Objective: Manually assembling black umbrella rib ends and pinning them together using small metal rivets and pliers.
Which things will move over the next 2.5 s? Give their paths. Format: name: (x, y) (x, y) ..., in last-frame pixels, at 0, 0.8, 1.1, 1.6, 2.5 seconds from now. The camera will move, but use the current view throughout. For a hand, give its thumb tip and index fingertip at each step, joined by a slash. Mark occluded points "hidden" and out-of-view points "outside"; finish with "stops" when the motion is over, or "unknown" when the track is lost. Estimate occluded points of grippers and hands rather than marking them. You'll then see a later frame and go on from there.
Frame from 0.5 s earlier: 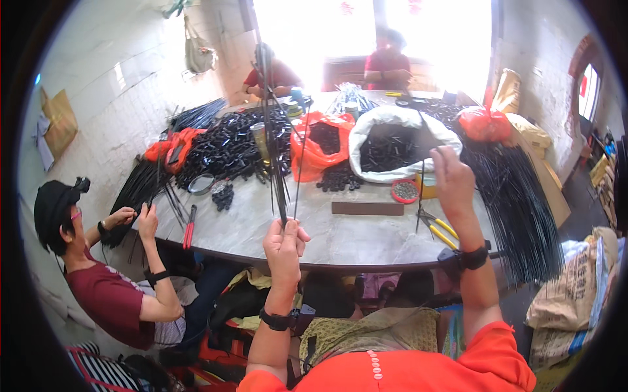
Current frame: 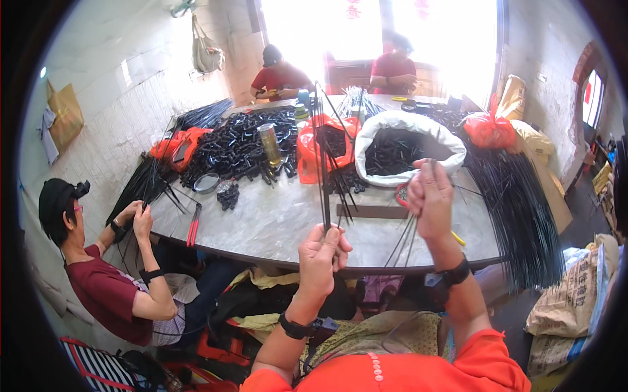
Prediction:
bundle of black umbrella ribs: (324, 169) (356, 181) (339, 202) (380, 193) (386, 168)
small bunch of black umbrella ribs: (422, 186) (504, 198) (519, 201) (482, 202) (405, 171)
left hand: (334, 230)/(340, 232) (346, 255)/(356, 256) (333, 263)/(346, 264) (361, 265)/(370, 266) (356, 236)/(358, 239)
right hand: (428, 164)/(417, 168) (507, 187)/(489, 177) (513, 200)/(494, 188) (472, 206)/(452, 204) (394, 184)/(378, 184)

